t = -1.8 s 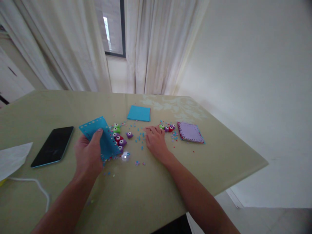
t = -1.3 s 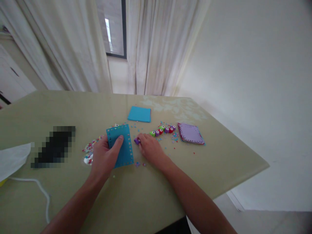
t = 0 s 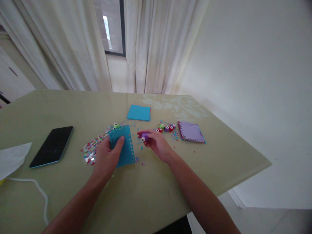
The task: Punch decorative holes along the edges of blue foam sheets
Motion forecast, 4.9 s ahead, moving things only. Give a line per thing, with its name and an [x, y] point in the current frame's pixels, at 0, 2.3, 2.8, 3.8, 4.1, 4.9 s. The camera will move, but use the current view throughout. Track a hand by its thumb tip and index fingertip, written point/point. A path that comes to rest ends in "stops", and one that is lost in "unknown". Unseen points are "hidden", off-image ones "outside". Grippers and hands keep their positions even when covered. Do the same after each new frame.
purple craft punch: [145, 137] [141, 138] [139, 141] [138, 141] [138, 142] [145, 132]
right hand: [144, 135]/[138, 134] [137, 140]/[139, 136] [134, 145]/[137, 139] [131, 148]/[137, 140] [132, 148]/[137, 140] [139, 136]/[141, 130]

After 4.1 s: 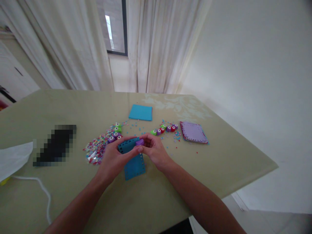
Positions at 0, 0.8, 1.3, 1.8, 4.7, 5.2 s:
blue sheet with punched holes: [133, 159] [131, 153] [116, 145] hidden [131, 158] [132, 158]
purple craft punch: [140, 142] [148, 133] [156, 126] [156, 129] stops
purple craft punch: hidden hidden hidden [120, 151] [142, 140] [142, 139]
left hand: [143, 147]/[138, 139] [136, 141]/[134, 139] [120, 133]/[118, 132] unknown
right hand: [134, 149]/[139, 140] [141, 136]/[143, 130] [157, 128]/[153, 124] [126, 152]/[122, 142] [137, 144]/[139, 139] [136, 144]/[137, 140]

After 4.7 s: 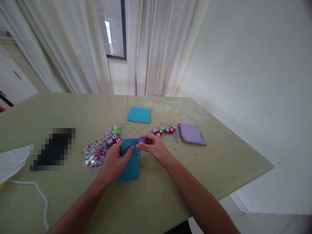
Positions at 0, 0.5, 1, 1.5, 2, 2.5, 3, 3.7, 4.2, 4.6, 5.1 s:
blue sheet with punched holes: [130, 160] [130, 160] [130, 163] [130, 158] [129, 155] [131, 156] [127, 154] [132, 145] [136, 143] [134, 139] [137, 143]
purple craft punch: [141, 142] [141, 141] [140, 143] [144, 136] [165, 122] [168, 126] stops
left hand: [137, 145]/[135, 144] [137, 142]/[136, 140] [141, 145]/[139, 140] [137, 145]/[133, 142] [135, 143]/[132, 144] [131, 141]/[133, 138] [129, 138]/[130, 136] [138, 144]/[133, 137] [124, 136]/[121, 139] [120, 134]/[117, 135] [125, 137]/[125, 138]
right hand: [136, 146]/[138, 141] [135, 146]/[136, 142] [134, 148]/[137, 144] [140, 139]/[141, 133] [164, 123]/[164, 120] [169, 126]/[166, 123] [156, 127]/[156, 127] [129, 154]/[129, 139] [141, 141]/[140, 133] [143, 137]/[142, 134] [144, 138]/[141, 136]

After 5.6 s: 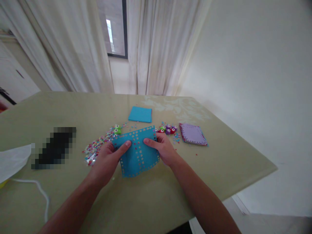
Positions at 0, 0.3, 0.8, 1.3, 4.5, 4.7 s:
blue sheet with punched holes: [137, 150] [140, 146] [144, 141] [145, 139] [197, 126] [211, 124]
left hand: [132, 141]/[132, 142] [134, 142]/[136, 143] [135, 142]/[133, 147] [139, 144]/[136, 147] [192, 129]/[187, 128] [189, 133]/[186, 130]
right hand: [144, 140]/[141, 138] [147, 134]/[146, 134] [151, 129]/[150, 131] [153, 127]/[153, 133] [205, 126]/[204, 126] [216, 126]/[216, 124]

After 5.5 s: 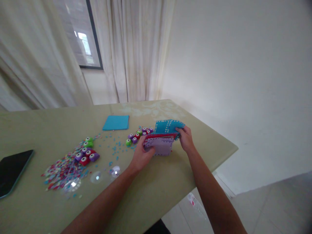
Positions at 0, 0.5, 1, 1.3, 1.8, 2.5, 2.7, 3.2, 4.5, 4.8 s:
blue sheet with punched holes: [169, 127] [165, 135] [165, 136] [166, 133] [179, 123] hidden hidden hidden hidden hidden
stack of lilac and red punched sheets: [160, 144] [162, 145] [163, 144] [163, 146] [174, 133] [169, 133] [176, 135] stops
plain blue sheet: [116, 122] [116, 122] [116, 122] [116, 122] [116, 122] [117, 121] [115, 114] [115, 142] [64, 134] [60, 138]
left hand: [154, 147]/[153, 137] [156, 148]/[155, 137] [155, 148]/[156, 139] [157, 150]/[157, 141] [127, 127]/[126, 124] [121, 130]/[120, 127] [111, 116]/[111, 118] [106, 155]/[105, 157] [66, 152]/[57, 149] [66, 151]/[61, 153]
right hand: [175, 128]/[173, 126] [163, 147]/[162, 139] [163, 145]/[161, 139] [164, 148]/[163, 141] [175, 135]/[177, 134] [169, 131]/[169, 128] [153, 132]/[153, 130] [112, 145]/[116, 133] [129, 145]/[127, 142] [126, 146]/[126, 142]

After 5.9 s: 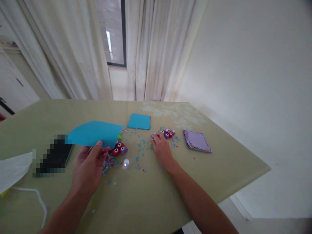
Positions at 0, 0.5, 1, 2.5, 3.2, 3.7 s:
plain blue sheet: [95, 134] [109, 137] [109, 131] [111, 148] stops
purple craft punch: [124, 150] [131, 154] [136, 151] stops
left hand: [105, 143]/[98, 143] [118, 148]/[115, 150] [119, 147]/[117, 148] [125, 149]/[124, 153] [128, 151]/[126, 157] [128, 152]/[127, 156]
right hand: [151, 140]/[149, 138] [130, 158]/[129, 154] [130, 156]/[133, 152] [131, 154]/[132, 147] [130, 156]/[130, 153] [130, 156]/[131, 152]

